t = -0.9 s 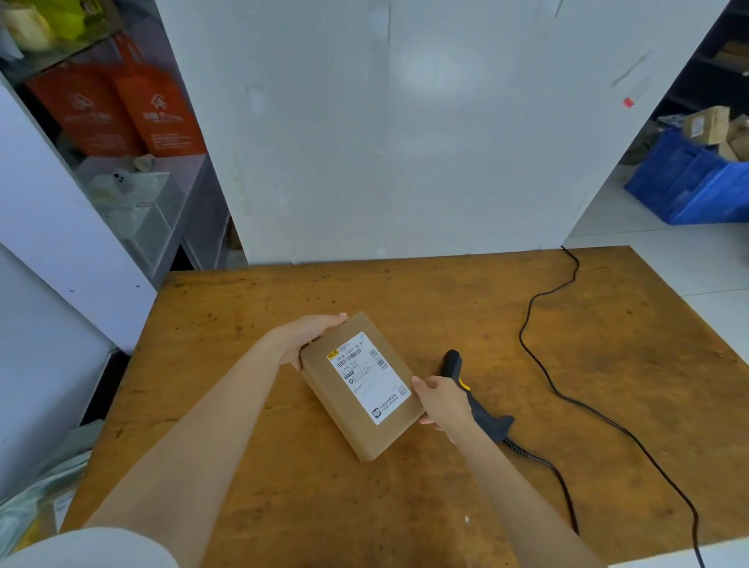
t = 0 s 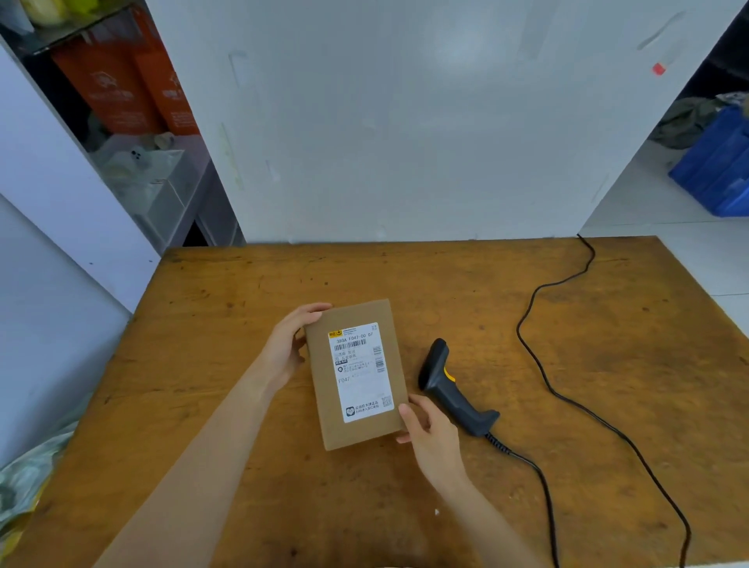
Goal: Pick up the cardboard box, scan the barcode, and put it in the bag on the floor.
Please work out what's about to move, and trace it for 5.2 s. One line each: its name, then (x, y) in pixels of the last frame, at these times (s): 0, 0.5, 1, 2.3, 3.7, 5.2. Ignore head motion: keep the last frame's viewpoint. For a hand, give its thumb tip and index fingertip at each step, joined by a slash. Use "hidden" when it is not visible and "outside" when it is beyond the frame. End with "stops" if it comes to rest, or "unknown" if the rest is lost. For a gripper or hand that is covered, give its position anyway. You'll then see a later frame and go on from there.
cardboard box with white shipping label: (357, 374) (352, 377) (354, 355) (364, 347) (291, 354) (77, 478)
black barcode scanner with yellow trigger: (451, 392) (440, 378) (427, 367) (418, 389) (435, 392) (435, 392)
left hand: (322, 317)/(334, 309) (315, 322)/(308, 312) (320, 306)/(314, 300) (336, 311)/(329, 303) (192, 340)/(209, 346) outside
right hand: (401, 404)/(402, 392) (432, 394)/(451, 372) (419, 389)/(412, 389) (410, 417)/(405, 384) (306, 364)/(308, 338) outside

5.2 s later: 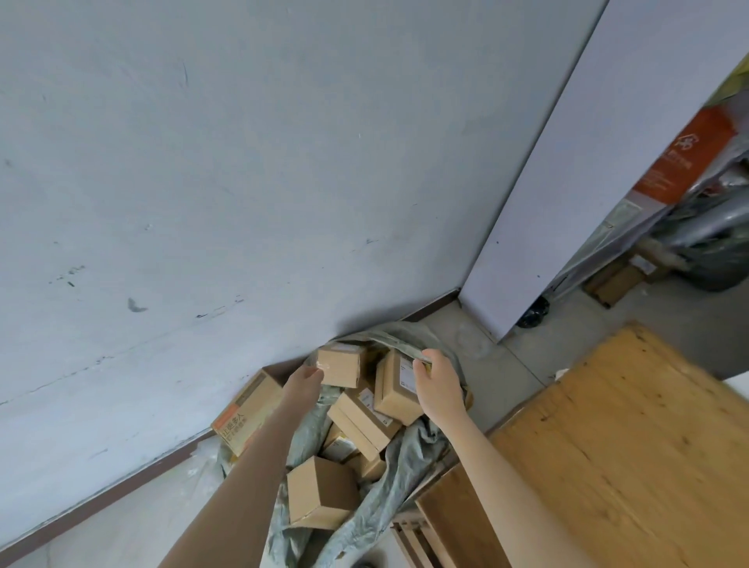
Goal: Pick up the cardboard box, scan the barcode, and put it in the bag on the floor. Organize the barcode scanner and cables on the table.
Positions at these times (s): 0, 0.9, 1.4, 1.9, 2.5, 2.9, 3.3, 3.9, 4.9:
left hand: (320, 372)/(319, 372) (663, 476)/(653, 470) outside outside outside outside outside outside outside
right hand: (418, 358)/(421, 348) (727, 529)/(728, 500) outside outside outside outside outside outside outside

